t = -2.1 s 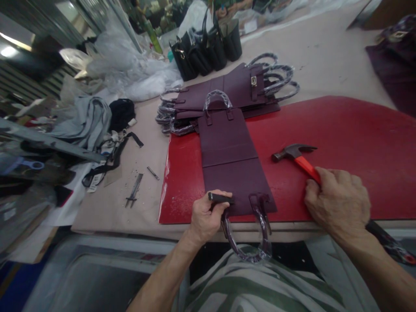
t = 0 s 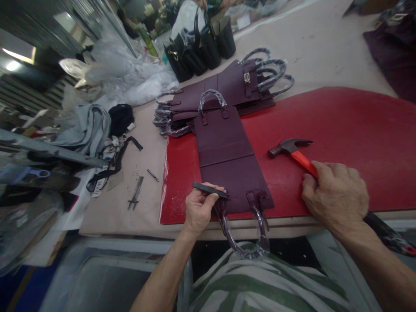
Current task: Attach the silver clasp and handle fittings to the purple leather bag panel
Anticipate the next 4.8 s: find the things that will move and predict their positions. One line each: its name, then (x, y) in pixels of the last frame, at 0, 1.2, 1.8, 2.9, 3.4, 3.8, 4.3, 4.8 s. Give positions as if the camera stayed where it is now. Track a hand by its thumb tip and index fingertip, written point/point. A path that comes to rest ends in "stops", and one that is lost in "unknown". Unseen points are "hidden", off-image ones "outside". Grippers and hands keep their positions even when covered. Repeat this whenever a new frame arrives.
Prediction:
claw hammer with orange and black handle: (309, 166) (309, 166) (309, 166) (309, 166) (315, 177) (312, 200) (337, 208) hidden
flat dark metal punch: (210, 190) (208, 190) (212, 192) (217, 194) (217, 196) (220, 198) (222, 201) (223, 199)
left hand: (218, 192)/(217, 189) (219, 191)/(216, 184) (223, 195)/(222, 193) (226, 196)/(227, 194) (227, 197)/(228, 195) (230, 198)/(231, 196) (232, 200)/(232, 198) (234, 200)/(234, 199)
right hand: (308, 172)/(314, 164) (306, 172)/(314, 163) (306, 172)/(313, 164) (306, 172)/(313, 163) (315, 185)/(323, 187) (314, 205)/(311, 213) (324, 207)/(330, 231) (371, 230)/(350, 238)

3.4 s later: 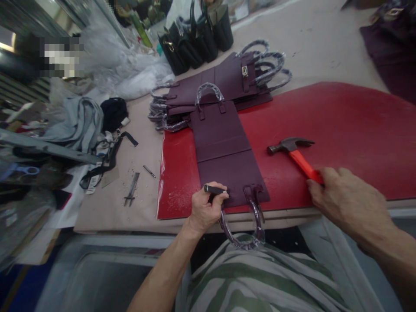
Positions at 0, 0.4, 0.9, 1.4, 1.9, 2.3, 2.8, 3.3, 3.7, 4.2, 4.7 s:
claw hammer with orange and black handle: (310, 171) (307, 190) (326, 189) hidden (290, 215) (267, 168) (260, 165) (260, 166) (260, 166) (259, 168) (266, 164)
flat dark metal punch: (215, 190) (218, 191) (221, 193) (224, 191) (221, 193) (221, 193) (216, 194) (211, 188) (221, 187) (226, 186) (229, 189)
left hand: (225, 192)/(226, 189) (228, 192)/(228, 190) (230, 194)/(230, 192) (231, 194)/(231, 193) (231, 194)/(231, 194) (230, 194)/(232, 190) (225, 195)/(226, 192) (222, 191)/(222, 189) (230, 191)/(231, 189) (232, 190)/(234, 188) (234, 191)/(236, 189)
right hand: (310, 179)/(317, 181) (308, 198)/(305, 205) (319, 198)/(323, 221) (365, 217)/(343, 227) (310, 233)/(327, 239) (261, 174)/(271, 182) (255, 178)/(264, 176) (255, 178)/(265, 177) (255, 178)/(264, 177) (254, 178)/(264, 177) (264, 168)/(272, 181)

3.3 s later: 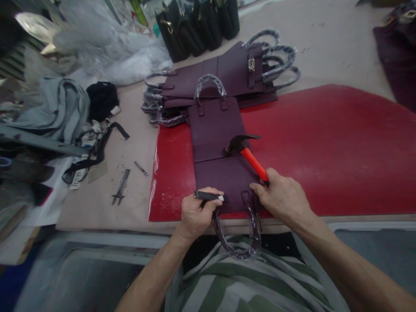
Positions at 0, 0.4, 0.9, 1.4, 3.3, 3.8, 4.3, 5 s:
flat dark metal punch: (209, 197) (220, 197) (226, 195) (229, 199) hidden (131, 175) (132, 185) (132, 185)
thin round metal punch: (141, 168) (141, 168) (141, 168) (141, 168) (141, 168) (141, 168) (146, 168) (218, 189)
left hand: (219, 198)/(220, 195) (228, 199)/(229, 196) (231, 197)/(233, 195) (232, 198)/(235, 196) (242, 204)/(242, 202) (139, 179)/(137, 183) (144, 162)/(141, 165) (223, 188)/(223, 186)
right hand: (254, 183)/(264, 183) (254, 183)/(264, 183) (253, 184)/(263, 183) (266, 175)/(273, 189) unknown

